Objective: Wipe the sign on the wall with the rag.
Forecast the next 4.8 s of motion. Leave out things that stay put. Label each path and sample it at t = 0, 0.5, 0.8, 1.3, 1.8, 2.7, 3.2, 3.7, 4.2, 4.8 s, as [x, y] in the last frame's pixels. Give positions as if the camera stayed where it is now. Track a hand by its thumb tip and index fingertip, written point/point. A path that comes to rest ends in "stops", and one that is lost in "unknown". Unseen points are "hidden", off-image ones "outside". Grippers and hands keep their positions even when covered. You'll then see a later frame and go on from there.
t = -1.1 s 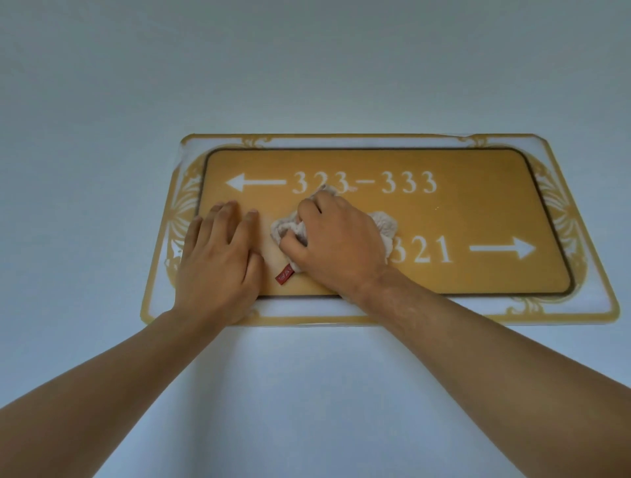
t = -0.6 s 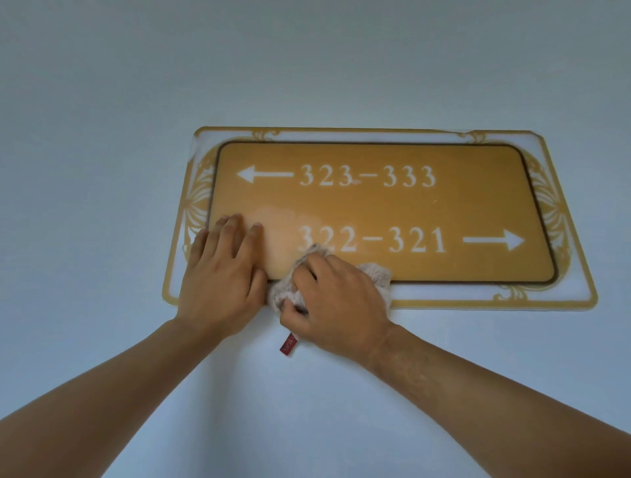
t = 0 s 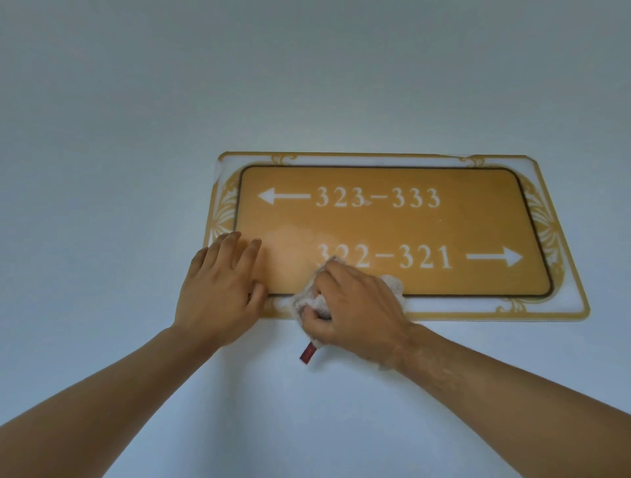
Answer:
white rag with red tag: [340, 301] [376, 194] [365, 169] [323, 160] [309, 165] [260, 232] [258, 319] [317, 355] [535, 345] hidden
left hand: [255, 282]/[251, 248] [238, 256]/[235, 226] [237, 240]/[235, 215] [224, 235]/[223, 207] [209, 241]/[212, 219] [178, 289]/[181, 260] [191, 315]/[191, 287] [214, 352]/[216, 313] [370, 376]/[351, 326] outside
right hand: [308, 307]/[324, 296] [356, 162]/[372, 161] [354, 146]/[366, 143] [305, 140]/[315, 135] [284, 143]/[297, 140] [222, 240]/[234, 224] [219, 339]/[228, 317] [282, 377]/[296, 353] [501, 363]/[503, 337] outside

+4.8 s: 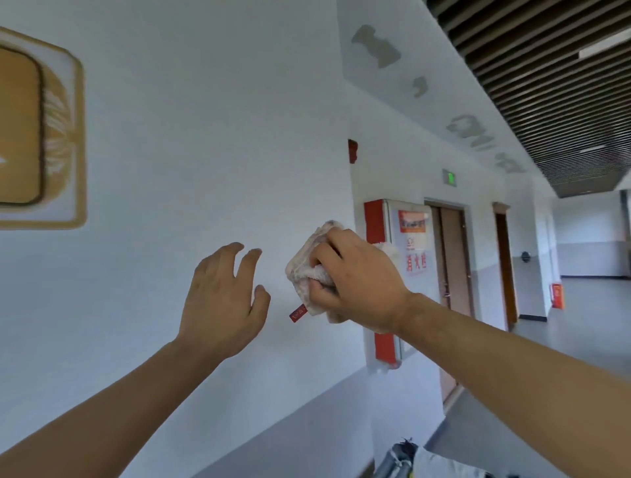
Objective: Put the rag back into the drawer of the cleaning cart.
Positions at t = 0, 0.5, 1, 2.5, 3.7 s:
white rag with red tag: [327, 268] [447, 405] outside outside outside
left hand: [258, 286]/[252, 256] [399, 392]/[395, 369] outside outside outside
right hand: [310, 276]/[320, 263] [435, 395]/[443, 382] outside outside outside

